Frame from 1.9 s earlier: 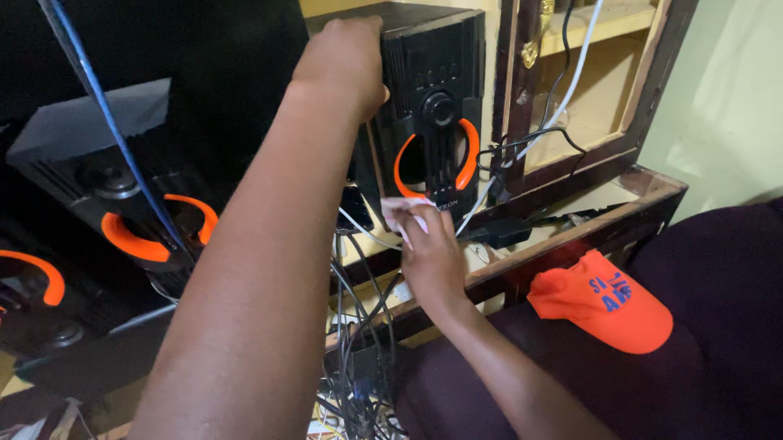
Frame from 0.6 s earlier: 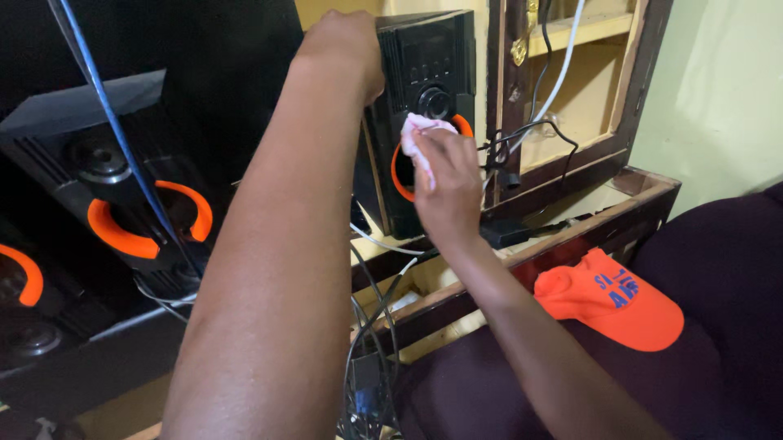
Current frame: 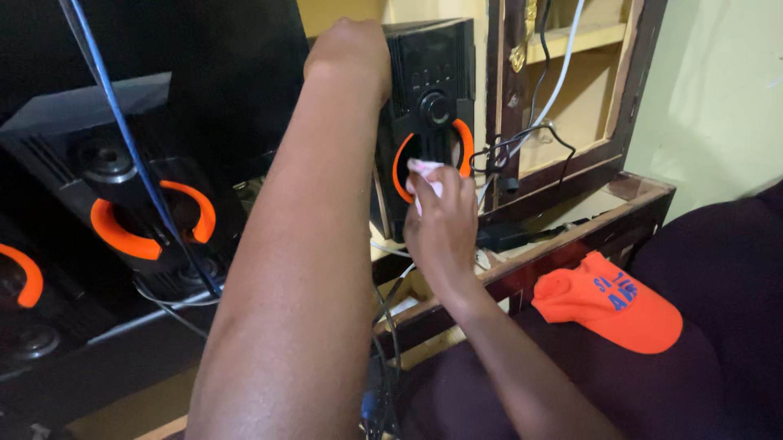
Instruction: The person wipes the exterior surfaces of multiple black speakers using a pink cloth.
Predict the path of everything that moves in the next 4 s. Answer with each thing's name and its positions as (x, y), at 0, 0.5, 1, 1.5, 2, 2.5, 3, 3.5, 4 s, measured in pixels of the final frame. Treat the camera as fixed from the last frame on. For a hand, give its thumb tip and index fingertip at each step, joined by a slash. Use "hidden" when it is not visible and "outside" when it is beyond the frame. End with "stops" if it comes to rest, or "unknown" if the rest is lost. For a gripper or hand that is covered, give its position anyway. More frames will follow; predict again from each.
pink cloth: (427, 178) (440, 183) (453, 194) (474, 172) (477, 113) (478, 94) (483, 80) (451, 49) (422, 65)
left hand: (366, 96)/(368, 60) (360, 92)/(364, 66) (382, 86)/(382, 37) (383, 93)/(375, 43) (400, 106)/(378, 38) (403, 107)/(382, 36) (399, 104)/(383, 42) (408, 108)/(381, 32) (405, 106)/(380, 31)
right hand: (420, 210)/(415, 179) (438, 193)/(441, 170) (444, 194)/(464, 171) (468, 171)/(487, 148) (479, 139)/(487, 92) (483, 122)/(486, 70) (485, 97)/(493, 59) (465, 77)/(450, 42) (449, 95)/(430, 39)

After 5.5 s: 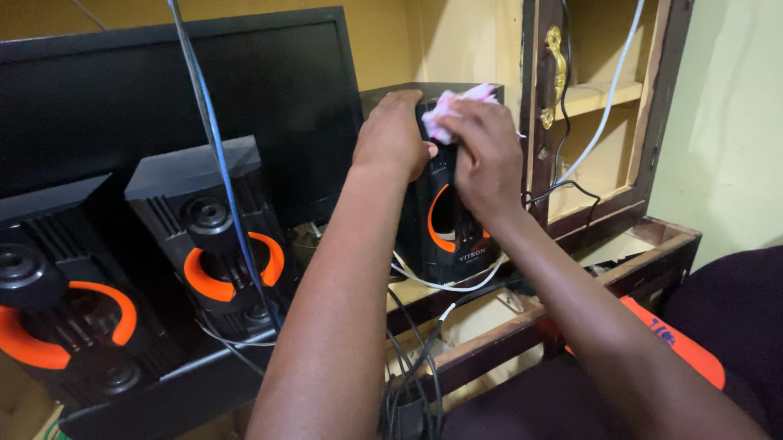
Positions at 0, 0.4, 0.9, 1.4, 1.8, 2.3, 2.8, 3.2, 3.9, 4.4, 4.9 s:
pink cloth: (455, 110) (473, 117) (489, 169) (467, 208) (443, 171) (444, 135) (450, 115) (446, 113) (441, 135) (438, 223) (434, 236)
left hand: (431, 153)/(413, 91) (431, 151)/(411, 91) (432, 151)/(412, 93) (431, 153)/(412, 93) (426, 156)/(410, 97) (428, 159)/(410, 101) (425, 155)/(410, 99) (425, 157)/(412, 96) (414, 168)/(412, 101) (416, 156)/(413, 100) (413, 156)/(410, 96)
right hand: (467, 138)/(447, 119) (485, 137)/(470, 117) (486, 176)/(491, 153) (459, 228)/(462, 203) (439, 187)/(440, 159) (452, 150)/(439, 128) (457, 128)/(444, 107) (441, 143)/(434, 107) (429, 167)/(434, 124) (432, 259)/(413, 217) (432, 274)/(407, 238)

